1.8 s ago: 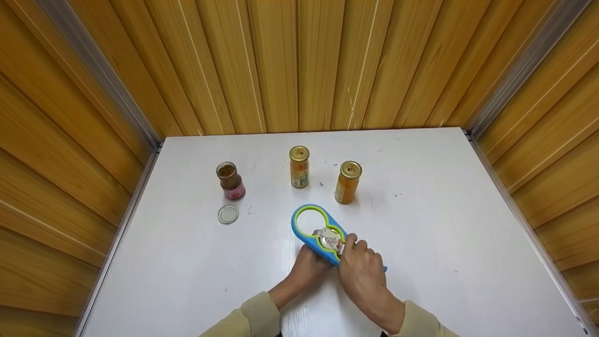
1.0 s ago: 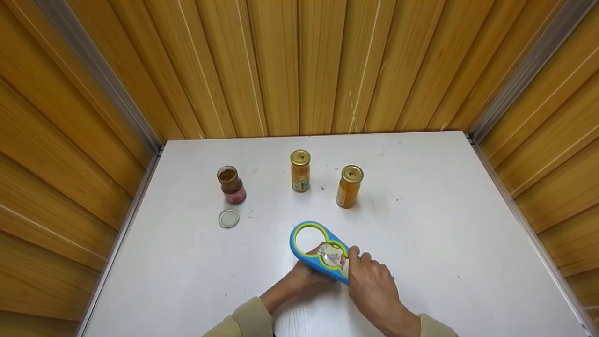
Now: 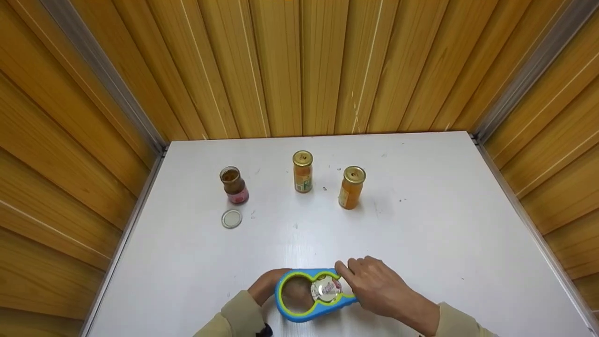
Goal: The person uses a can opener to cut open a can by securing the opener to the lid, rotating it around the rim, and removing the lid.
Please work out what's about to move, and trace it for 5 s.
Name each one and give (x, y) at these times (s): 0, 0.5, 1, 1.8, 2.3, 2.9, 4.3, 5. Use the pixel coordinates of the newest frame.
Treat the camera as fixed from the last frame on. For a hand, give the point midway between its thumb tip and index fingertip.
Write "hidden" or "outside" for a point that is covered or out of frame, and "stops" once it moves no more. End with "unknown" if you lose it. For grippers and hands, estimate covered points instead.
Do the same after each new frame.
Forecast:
blue and green jar opener: (326, 289) (322, 304) (335, 289) (382, 248) (412, 225) (421, 216) (426, 201) (430, 198)
clear glass jar of pale yellow fruit: (321, 299) (315, 299) (309, 300) (288, 281) (275, 267) (270, 241) (266, 187) (267, 177)
white printed jar lid: (326, 289) (322, 304) (335, 289) (382, 248) (412, 224) (421, 215) (426, 201) (430, 198)
left hand: (299, 294) (323, 321) (328, 307) (300, 294) (288, 276) (283, 244) (277, 188) (276, 178)
right hand: (350, 281) (341, 289) (353, 278) (400, 250) (432, 231) (441, 224) (446, 212) (450, 210)

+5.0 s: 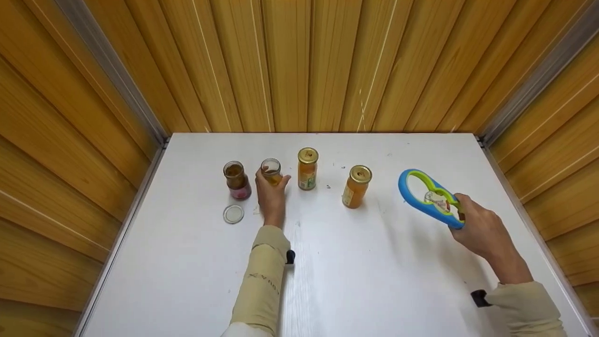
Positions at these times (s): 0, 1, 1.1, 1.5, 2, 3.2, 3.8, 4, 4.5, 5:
blue and green jar opener: (437, 200) (432, 200) (430, 200) (426, 199) (421, 200) (387, 216) (366, 233) (360, 238) (352, 245) (345, 253)
white printed jar lid: (437, 200) (432, 200) (430, 200) (426, 199) (422, 200) (387, 216) (366, 233) (360, 238) (352, 245) (345, 253)
left hand: (280, 174) (273, 181) (273, 184) (276, 192) (290, 195) (327, 217) (346, 236) (349, 241) (346, 246) (345, 252)
right hand: (457, 213) (453, 211) (451, 211) (447, 210) (442, 211) (409, 223) (387, 237) (380, 241) (371, 249) (364, 255)

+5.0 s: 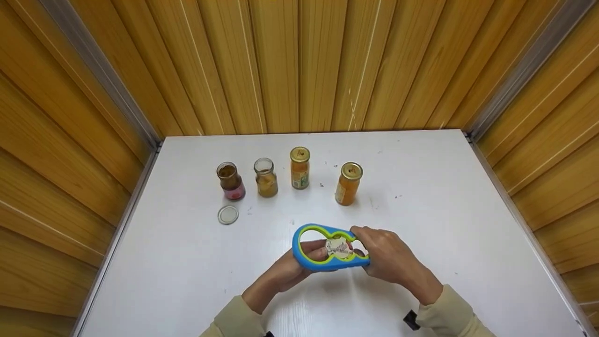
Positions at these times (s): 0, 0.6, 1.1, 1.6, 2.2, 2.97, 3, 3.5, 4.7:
blue and green jar opener: (338, 248) (335, 255) (335, 260) (333, 262) (331, 264) (330, 265) (330, 265) (335, 261) (366, 247)
white printed jar lid: (338, 248) (336, 255) (336, 260) (334, 262) (332, 264) (331, 264) (331, 264) (321, 263) (260, 231)
left hand: (338, 247) (340, 256) (341, 256) (340, 259) (340, 261) (339, 263) (338, 263) (328, 258) (265, 226)
right hand: (356, 249) (353, 256) (353, 261) (350, 264) (348, 265) (345, 266) (345, 265) (352, 262) (382, 253)

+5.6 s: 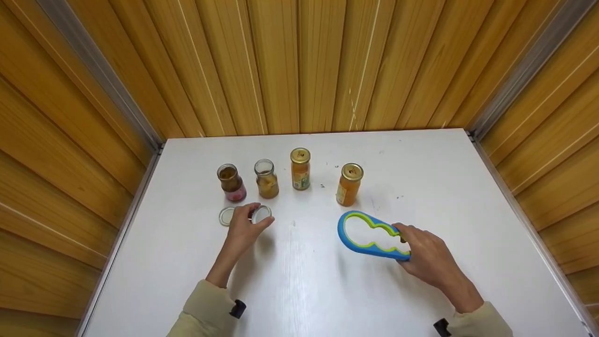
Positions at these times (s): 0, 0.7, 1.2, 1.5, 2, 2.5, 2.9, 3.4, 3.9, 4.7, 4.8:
blue and green jar opener: (380, 238) (385, 237) (388, 236) (390, 236) (394, 234) (397, 232) (403, 227) (412, 221) (418, 216) (425, 213) (425, 212)
left hand: (271, 215) (280, 212) (277, 212) (277, 215) (276, 215) (275, 214) (277, 211) (285, 208) (293, 195) (299, 173) (300, 172)
right hand: (398, 246) (403, 244) (408, 245) (410, 245) (414, 244) (415, 240) (424, 237) (433, 233) (440, 229) (446, 226) (446, 226)

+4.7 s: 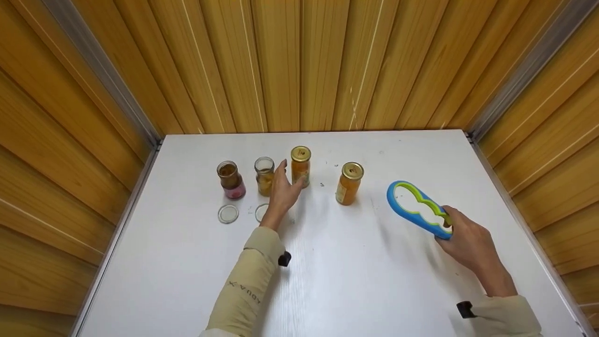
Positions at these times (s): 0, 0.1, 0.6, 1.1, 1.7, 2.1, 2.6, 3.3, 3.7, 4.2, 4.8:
blue and green jar opener: (424, 213) (424, 212) (426, 210) (426, 210) (426, 209) (423, 207) (422, 204) (407, 202) (389, 205) (361, 211) (338, 225)
labeled glass jar of orange fruit: (300, 169) (300, 169) (301, 168) (300, 167) (301, 170) (303, 175) (304, 187) (310, 205) (318, 220) (327, 236) (332, 244)
gold metal jar lid: (300, 154) (300, 154) (301, 153) (300, 153) (301, 157) (302, 163) (304, 173) (311, 192) (319, 206) (329, 224) (334, 227)
left hand: (299, 171) (300, 170) (303, 168) (306, 166) (306, 169) (308, 176) (310, 187) (317, 208) (325, 221) (340, 233) (344, 238)
right hand: (445, 226) (445, 226) (448, 225) (446, 224) (447, 223) (444, 221) (444, 219) (427, 215) (410, 217) (382, 221) (359, 231)

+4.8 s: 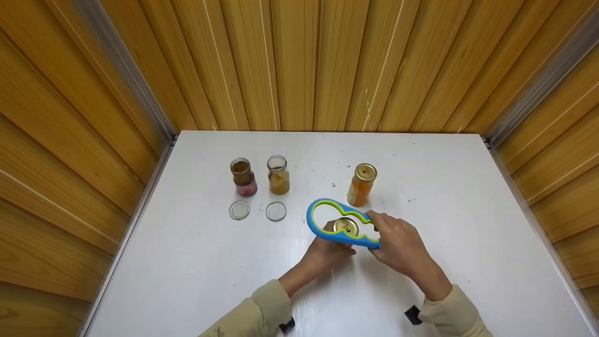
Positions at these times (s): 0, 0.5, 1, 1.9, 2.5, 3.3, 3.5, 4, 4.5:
blue and green jar opener: (349, 226) (346, 231) (346, 231) (347, 236) (347, 241) (343, 266) (342, 270) (340, 277) (359, 256)
labeled glass jar of orange fruit: (343, 244) (344, 250) hidden hidden hidden hidden (339, 284) (334, 288) hidden
gold metal jar lid: (345, 227) (346, 231) (347, 231) (348, 235) (347, 241) (344, 266) (343, 269) (341, 275) (361, 255)
left hand: (355, 239) (356, 238) (357, 239) (358, 244) (357, 249) (317, 274) stops
right hand: (371, 233) (368, 237) (370, 240) (375, 251) (375, 253) (370, 263) (367, 261) (359, 262) (381, 253)

